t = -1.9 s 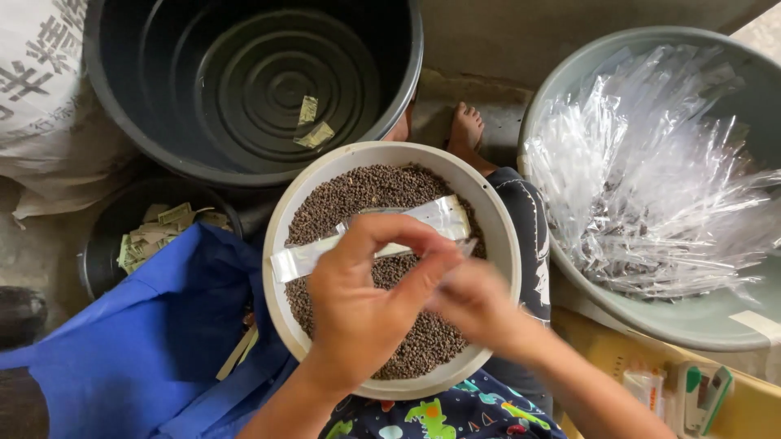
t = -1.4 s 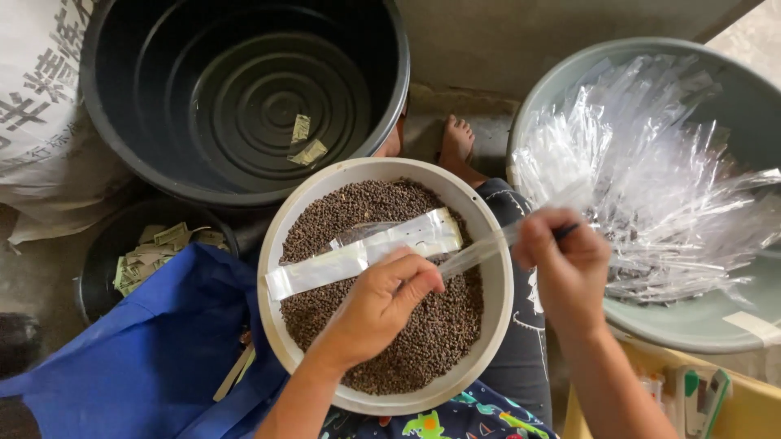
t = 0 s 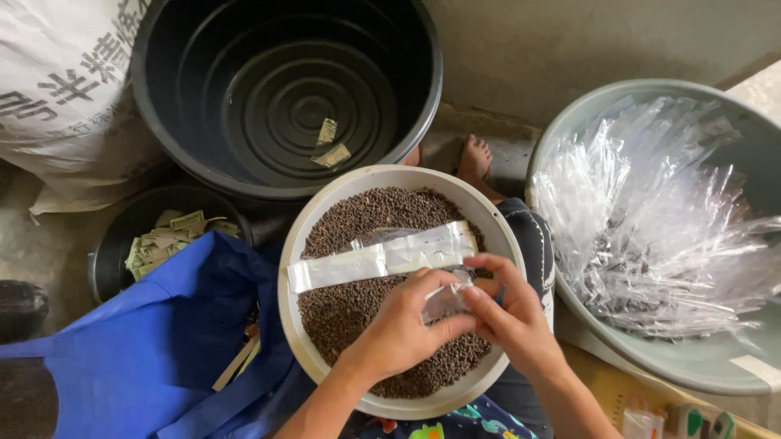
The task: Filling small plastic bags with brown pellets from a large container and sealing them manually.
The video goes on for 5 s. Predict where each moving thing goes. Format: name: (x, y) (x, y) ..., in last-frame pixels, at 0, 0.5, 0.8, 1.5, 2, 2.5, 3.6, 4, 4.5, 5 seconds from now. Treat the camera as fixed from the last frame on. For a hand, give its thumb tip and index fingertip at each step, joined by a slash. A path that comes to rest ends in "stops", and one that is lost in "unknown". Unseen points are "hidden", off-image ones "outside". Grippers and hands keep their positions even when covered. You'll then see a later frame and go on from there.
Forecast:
small blue scoop: (537, 283) (591, 264) (632, 259) (551, 271) (473, 283) hidden (436, 269) (478, 285) hidden hidden
small clear plastic bag: (447, 296) (537, 193) hidden hidden hidden hidden hidden hidden hidden hidden
small clear plastic bag: hidden hidden hidden (415, 382) (417, 346) (429, 344) (406, 318) (435, 321) (423, 289) (423, 294)
left hand: (472, 326)/(466, 289) (465, 202)/(472, 204) (459, 253)/(470, 248) (445, 355)/(409, 331) (451, 268)/(442, 256) (456, 286)/(468, 274) (448, 340)/(390, 301) (473, 340)/(453, 295) (475, 299)/(458, 262) (400, 253)/(409, 240)
right hand: (471, 291)/(466, 261) (570, 257)/(570, 257) (622, 251)/(616, 246) (440, 280)/(432, 278) (478, 269)/(462, 250) (442, 293)/(431, 287) (428, 285)/(424, 289) (484, 271)/(474, 283) (431, 314)/(416, 269) (450, 338)/(431, 317)

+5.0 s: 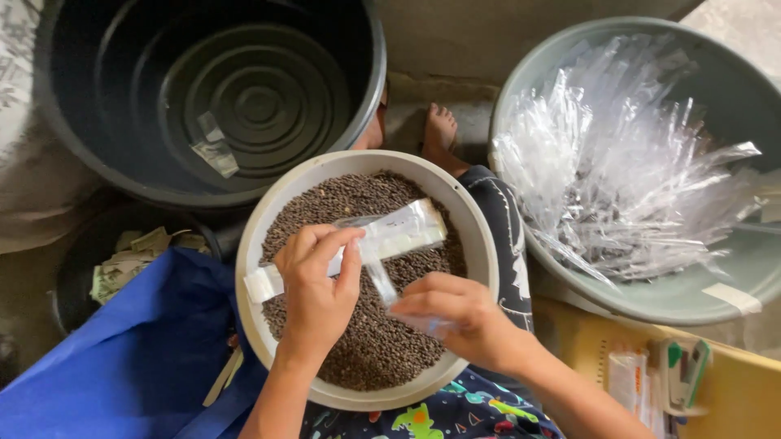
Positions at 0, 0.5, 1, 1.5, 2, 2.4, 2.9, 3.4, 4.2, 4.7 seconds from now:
small blue scoop: hidden hidden (428, 285) (450, 277) (539, 243) (591, 223) (518, 248) (411, 283) (429, 264) hidden
small clear plastic bag: (386, 288) (421, 293) (394, 290) (401, 283) (470, 201) hidden hidden hidden hidden hidden
small clear plastic bag: hidden hidden hidden hidden hidden hidden hidden hidden (397, 319) (389, 271)
left hand: (357, 249)/(364, 234) (425, 312)/(426, 286) (395, 281)/(388, 259) (422, 331)/(413, 283) (386, 182)/(389, 170) (430, 235)/(437, 231) (428, 247)/(423, 228) (398, 267)/(391, 267) (409, 338)/(381, 329) (400, 282)/(367, 255)
right hand: (419, 327)/(395, 311) (422, 315)/(420, 307) (410, 294)/(404, 299) (419, 286)/(414, 260) (516, 233)/(514, 240) (574, 211)/(575, 205) (396, 267)/(392, 279) (400, 288)/(387, 246) (432, 236)/(424, 256) (388, 318)/(388, 308)

